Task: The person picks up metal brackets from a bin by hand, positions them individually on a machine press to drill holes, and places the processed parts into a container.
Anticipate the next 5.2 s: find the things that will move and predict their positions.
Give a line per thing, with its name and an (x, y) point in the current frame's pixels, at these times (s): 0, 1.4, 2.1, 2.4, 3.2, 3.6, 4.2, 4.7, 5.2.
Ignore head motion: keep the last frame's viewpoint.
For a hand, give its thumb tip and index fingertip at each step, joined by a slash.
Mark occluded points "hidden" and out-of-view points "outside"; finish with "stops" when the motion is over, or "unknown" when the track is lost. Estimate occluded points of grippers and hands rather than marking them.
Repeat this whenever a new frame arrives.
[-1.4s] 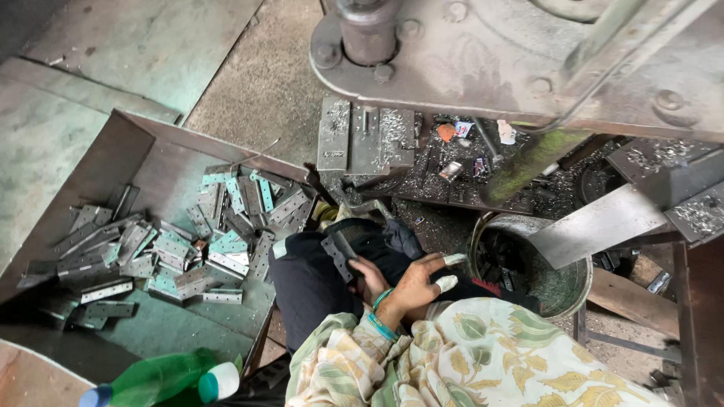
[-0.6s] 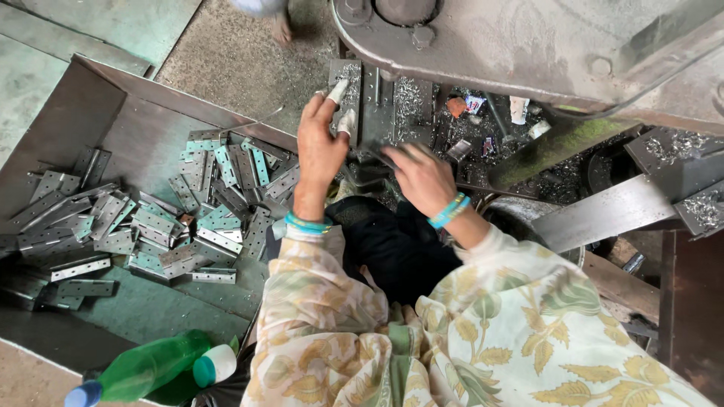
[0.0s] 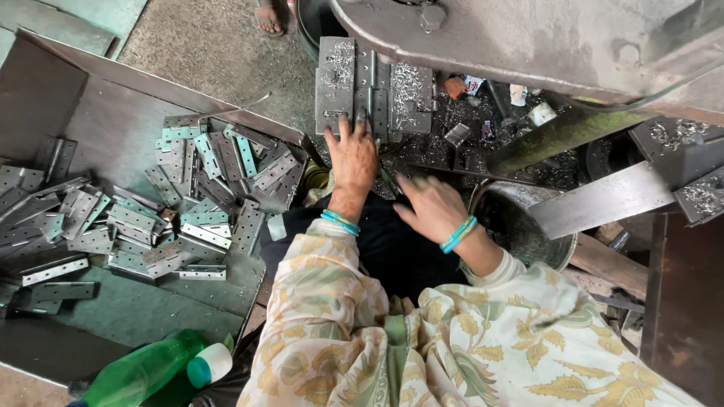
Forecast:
steel hinge bracket: (371, 95) (373, 80) (372, 80) (376, 67) (367, 126) (386, 155) (423, 105) (438, 82) (378, 115)
bent metal press lever with dark grip: (388, 180) (392, 189) (393, 197) (400, 205) (388, 189) (393, 194) stops
left hand: (371, 149)/(364, 134) (365, 113)/(365, 101) (374, 102)/(369, 90) (373, 100)/(371, 88) (362, 157)/(361, 139) (367, 162)/(367, 146) (363, 138)/(358, 123) (358, 137)/(349, 123) (352, 140)/(348, 120)
right hand: (399, 209)/(402, 173) (406, 218)/(405, 193) (403, 225)/(404, 205) (406, 226)/(408, 210) (394, 216)/(396, 186) (405, 183)/(415, 139) (438, 109)/(439, 93) (451, 98)/(451, 78) (384, 153)/(375, 115)

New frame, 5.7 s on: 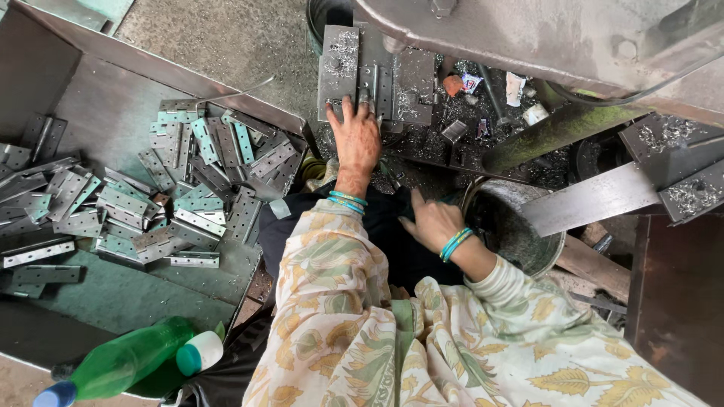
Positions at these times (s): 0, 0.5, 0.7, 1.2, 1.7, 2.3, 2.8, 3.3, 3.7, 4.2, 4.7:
steel hinge bracket: (376, 93) (373, 87) (372, 79) (377, 64) (380, 51) (370, 39) (372, 56) stops
steel hinge bracket: hidden hidden hidden hidden hidden hidden hidden hidden (191, 223) (280, 141) (368, 114)
bent metal press lever with dark grip: (394, 183) (391, 185) (390, 188) (392, 177) (393, 177) (390, 184) (369, 196) (370, 196) (380, 186) (392, 182) (392, 180)
left hand: (372, 128)/(368, 113) (365, 117)/(364, 101) (368, 109)/(364, 94) (369, 97)/(369, 86) (374, 95)/(370, 81) (370, 87)/(363, 70) (241, 212)/(227, 198) (207, 242)/(180, 241) (200, 235)/(173, 228) (279, 157)/(269, 134) (376, 138)/(362, 123)
right hand: (400, 219)/(417, 186) (401, 226)/(415, 197) (399, 226)/(410, 196) (405, 215)/(416, 188) (404, 214)/(414, 186) (396, 216)/(409, 193) (391, 220)/(396, 192) (393, 221)/(398, 195) (397, 214)/(402, 187) (402, 214)/(408, 185) (403, 215)/(408, 181)

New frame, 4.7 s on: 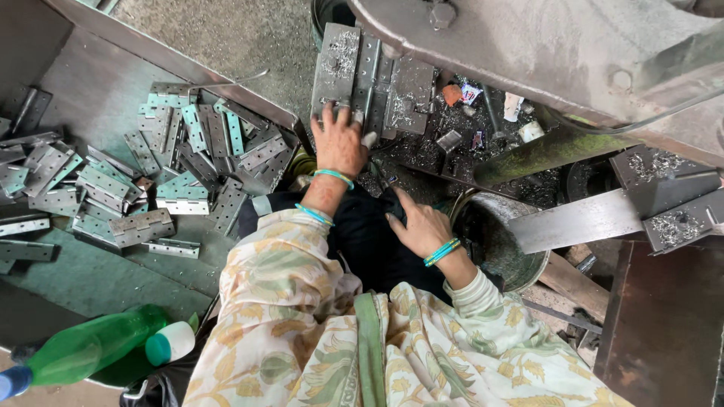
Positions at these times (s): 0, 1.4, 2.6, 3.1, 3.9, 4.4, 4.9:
steel hinge bracket: (364, 113) (366, 79) (370, 59) (372, 52) (375, 53) (368, 79) (372, 88)
left hand: (370, 137)/(358, 121) (365, 111)/(362, 101) (362, 94)/(362, 80) (365, 85)/(366, 71) (369, 81)/(367, 69) (361, 133)/(361, 117) (363, 155)/(366, 132)
right hand: (389, 217)/(398, 183) (384, 223)/(399, 199) (377, 225)/(392, 201) (382, 219)/(395, 198) (378, 224)/(393, 204) (382, 215)/(398, 199) (381, 230)/(391, 186)

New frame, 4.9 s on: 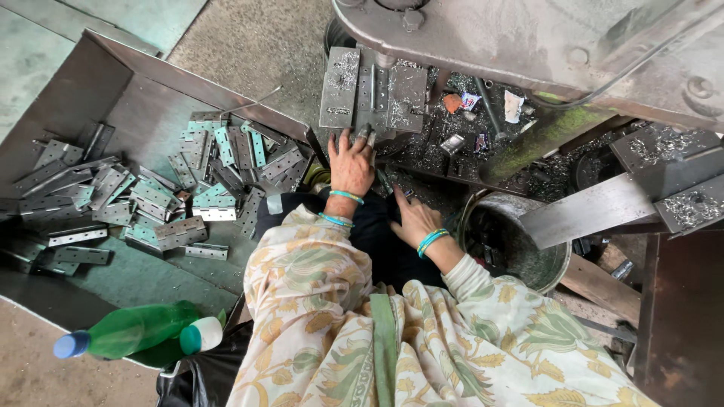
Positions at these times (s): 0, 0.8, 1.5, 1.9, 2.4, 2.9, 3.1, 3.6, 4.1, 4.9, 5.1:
steel hinge bracket: (373, 88) (373, 88) (373, 88) (373, 88) (373, 88) (373, 88) (373, 88) (372, 102) (370, 117) (382, 138) (379, 120)
bent metal press lever with dark grip: (387, 185) (374, 172) (386, 188) (382, 186) (390, 190) (385, 188) (387, 189) (387, 192) (384, 189) (376, 183) (376, 183)
left hand: (371, 156)/(372, 135) (387, 222)/(396, 195) (337, 182)/(338, 155) (279, 174)/(264, 150) (239, 193)/(216, 179) (263, 167)/(254, 148) (313, 141)/(310, 117) (373, 133)/(366, 121) (362, 147)/(361, 133) (364, 140)/(358, 134) (352, 126)/(344, 110)
right hand: (391, 224)/(398, 183) (390, 214)/(394, 182) (394, 223)/(399, 187) (397, 224)/(398, 187) (397, 227)/(400, 193) (389, 230)/(394, 192) (392, 230)/(396, 193) (393, 230)/(396, 193) (389, 228)/(395, 192) (399, 149)/(406, 125) (405, 134)/(408, 118)

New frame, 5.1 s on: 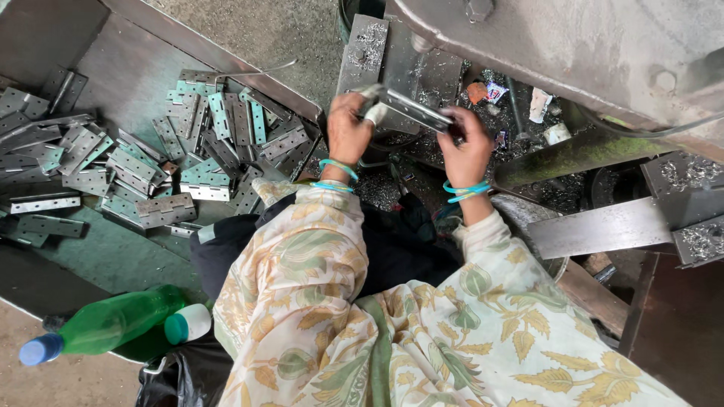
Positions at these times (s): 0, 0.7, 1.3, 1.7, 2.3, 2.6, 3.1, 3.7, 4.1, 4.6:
steel hinge bracket: (415, 111) (399, 90) (398, 84) (401, 79) (406, 73) (407, 62) (407, 49) stops
bent metal press lever with dark grip: (398, 180) (400, 182) (400, 177) (402, 194) (403, 193) (400, 199) (400, 201) (388, 196) (378, 198) (390, 192)
left hand: (381, 112)/(374, 93) (395, 120)/(389, 109) (393, 115)/(388, 99) (392, 117)/(390, 102) (394, 106)/(394, 93) (397, 93)/(397, 80) (401, 90)/(397, 77) (279, 122)/(277, 102) (226, 161)/(206, 153) (212, 156)/(185, 147)
right hand: (439, 130)/(446, 112) (405, 223)/(412, 188) (409, 217)/(410, 193) (406, 233)/(399, 210) (406, 226)/(403, 207) (402, 236)/(396, 220) (404, 235)/(398, 218) (395, 229)/(394, 208) (387, 230)/(385, 209) (396, 223)/(394, 202)

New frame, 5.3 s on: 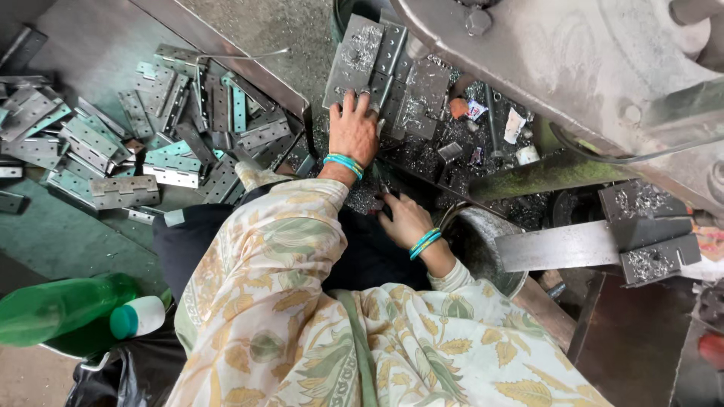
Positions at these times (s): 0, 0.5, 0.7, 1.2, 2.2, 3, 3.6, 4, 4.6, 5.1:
steel hinge bracket: (382, 99) (380, 85) (380, 84) (380, 75) (392, 53) (379, 103) (382, 125) (399, 111) (381, 88) (380, 83)
bent metal press lever with dark grip: (381, 185) (379, 188) (375, 199) (374, 200) (379, 194) (377, 179) (381, 186) (381, 186) (378, 181) (382, 178)
left hand: (372, 124)/(369, 109) (379, 114)/(371, 108) (375, 116)/(371, 106) (374, 104)/(374, 88) (382, 89)/(381, 76) (368, 140)/(365, 130) (362, 119)/(357, 112) (347, 109)/(349, 86) (372, 114)/(370, 105) (375, 113)/(371, 107)
right hand: (380, 213)/(381, 193) (381, 217)/(380, 199) (370, 224)/(367, 210) (369, 226)/(368, 213) (381, 226)/(383, 208) (382, 204)/(382, 190) (404, 160)/(419, 129) (413, 123)/(418, 109) (382, 220)/(389, 188) (388, 208)/(388, 186)

